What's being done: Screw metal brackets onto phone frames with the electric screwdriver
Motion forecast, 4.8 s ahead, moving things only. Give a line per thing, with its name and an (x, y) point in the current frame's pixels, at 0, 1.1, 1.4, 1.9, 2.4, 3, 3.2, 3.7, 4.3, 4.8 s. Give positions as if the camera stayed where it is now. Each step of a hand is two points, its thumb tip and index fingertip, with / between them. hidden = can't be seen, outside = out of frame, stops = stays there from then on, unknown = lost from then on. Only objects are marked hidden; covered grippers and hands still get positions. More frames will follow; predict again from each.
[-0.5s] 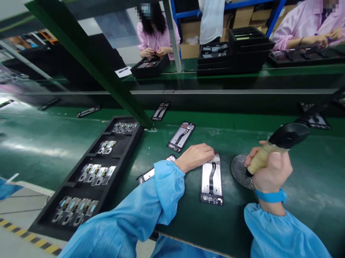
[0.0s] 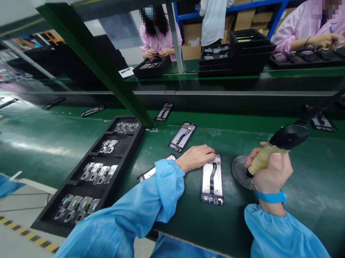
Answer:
electric screwdriver with taped grip: (274, 148) (271, 150) (277, 153) (270, 157) (263, 162) (261, 161) (292, 162) (283, 156) (243, 160) (238, 162)
phone frame with black flex cable: (212, 180) (213, 179) (217, 202) (218, 204) (219, 205) (218, 204) (218, 204) (218, 203) (216, 203) (215, 203)
small metal bracket: (215, 158) (213, 158) (221, 178) (221, 177) (222, 178) (222, 178) (222, 178) (221, 177) (220, 179) (219, 179)
left hand: (212, 157)/(213, 159) (210, 166)/(213, 160) (216, 179)/(220, 178) (219, 184)/(220, 181) (219, 183)/(221, 180) (219, 183)/(221, 180) (218, 182)/(220, 181) (214, 180)/(216, 178) (211, 173)/(211, 174) (211, 173)/(211, 173)
right hand: (275, 152)/(263, 146) (274, 153)/(261, 148) (282, 158)/(265, 150) unknown

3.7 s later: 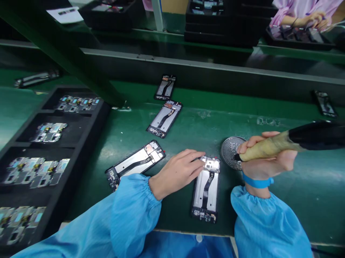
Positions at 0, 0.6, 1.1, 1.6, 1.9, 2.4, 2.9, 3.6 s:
electric screwdriver with taped grip: (286, 142) (246, 149) (239, 152) (298, 142) (295, 141) (249, 165) (236, 167) (292, 141)
phone frame with black flex cable: (206, 190) (205, 191) (204, 191) (205, 189) (205, 189) (204, 190) (203, 191) (214, 124)
small metal bracket: (211, 164) (209, 166) (208, 165) (209, 164) (209, 164) (208, 164) (206, 164) (219, 111)
left hand: (202, 167)/(204, 165) (200, 160)/(199, 160) (199, 160)/(199, 160) (197, 157)/(199, 158) (197, 158)/(199, 159) (199, 159)/(199, 159) (199, 158)/(199, 159) (210, 142)/(213, 141)
right hand: (290, 148)/(263, 136) (245, 161)/(228, 140) (236, 161)/(219, 146) (306, 148)/(276, 137) (298, 143)/(271, 136) (250, 176)/(227, 152) (239, 171)/(217, 157) (296, 146)/(268, 137)

